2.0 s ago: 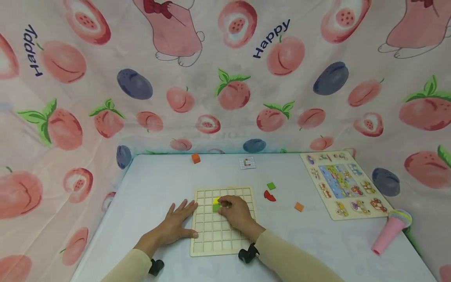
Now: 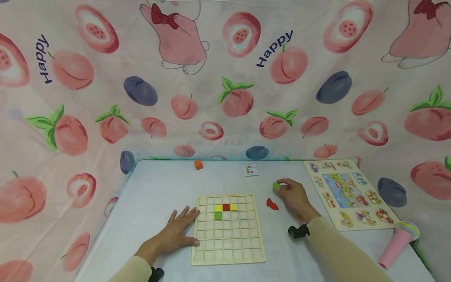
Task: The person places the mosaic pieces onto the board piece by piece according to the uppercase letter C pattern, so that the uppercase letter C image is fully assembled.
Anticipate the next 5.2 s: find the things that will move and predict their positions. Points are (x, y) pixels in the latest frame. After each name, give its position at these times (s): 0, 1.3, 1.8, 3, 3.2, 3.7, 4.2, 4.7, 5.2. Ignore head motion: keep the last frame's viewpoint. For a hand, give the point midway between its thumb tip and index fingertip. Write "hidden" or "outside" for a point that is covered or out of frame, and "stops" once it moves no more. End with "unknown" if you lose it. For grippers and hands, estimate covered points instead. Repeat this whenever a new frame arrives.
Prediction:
green square tile: (276, 186) (244, 199) (224, 214) (218, 223) stops
right hand: (278, 185) (247, 200) (226, 214) (220, 223) (220, 223) (221, 218) (224, 216) (238, 204) (271, 198)

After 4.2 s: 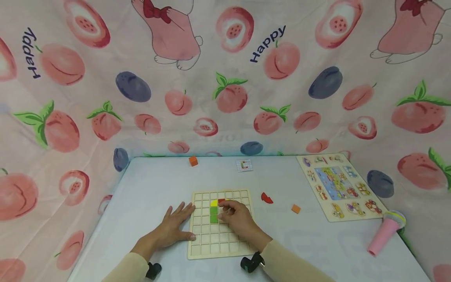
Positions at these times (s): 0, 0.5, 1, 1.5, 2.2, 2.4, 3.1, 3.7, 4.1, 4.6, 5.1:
red quarter-circle tile: (264, 197) (264, 197) (264, 197) (264, 197) (264, 197) (264, 197) (264, 197) (259, 198) (259, 198) (264, 189) (240, 202)
right hand: (220, 211) (234, 199) (266, 192) (287, 195) (271, 201) (274, 200) (268, 199) (263, 197) (262, 198) (266, 189) (241, 203)

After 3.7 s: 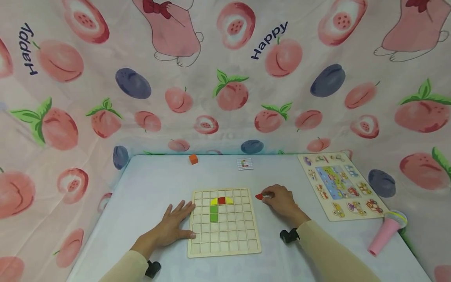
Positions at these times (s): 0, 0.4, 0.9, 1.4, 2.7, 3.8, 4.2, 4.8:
red quarter-circle tile: (259, 197) (260, 197) (264, 188) (240, 201) (217, 225) stops
right hand: (264, 196) (262, 197) (267, 188) (241, 202) (218, 226) (270, 194) (295, 202) (294, 204)

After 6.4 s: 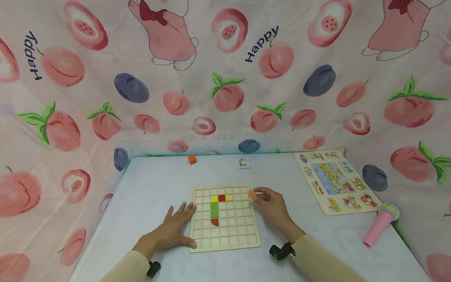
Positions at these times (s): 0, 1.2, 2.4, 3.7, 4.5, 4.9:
orange square tile: (252, 194) (223, 221) stops
right hand: (255, 195) (225, 220) (229, 214) (270, 199) stops

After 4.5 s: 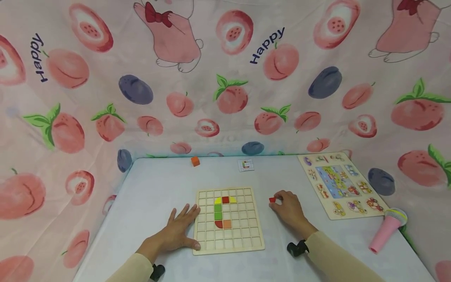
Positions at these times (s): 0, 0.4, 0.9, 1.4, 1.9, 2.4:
red quarter-circle tile: (272, 200) (272, 197) (267, 196) (250, 206) (237, 221) (235, 224)
right hand: (274, 201) (274, 198) (269, 196) (250, 207) (238, 222) (237, 224)

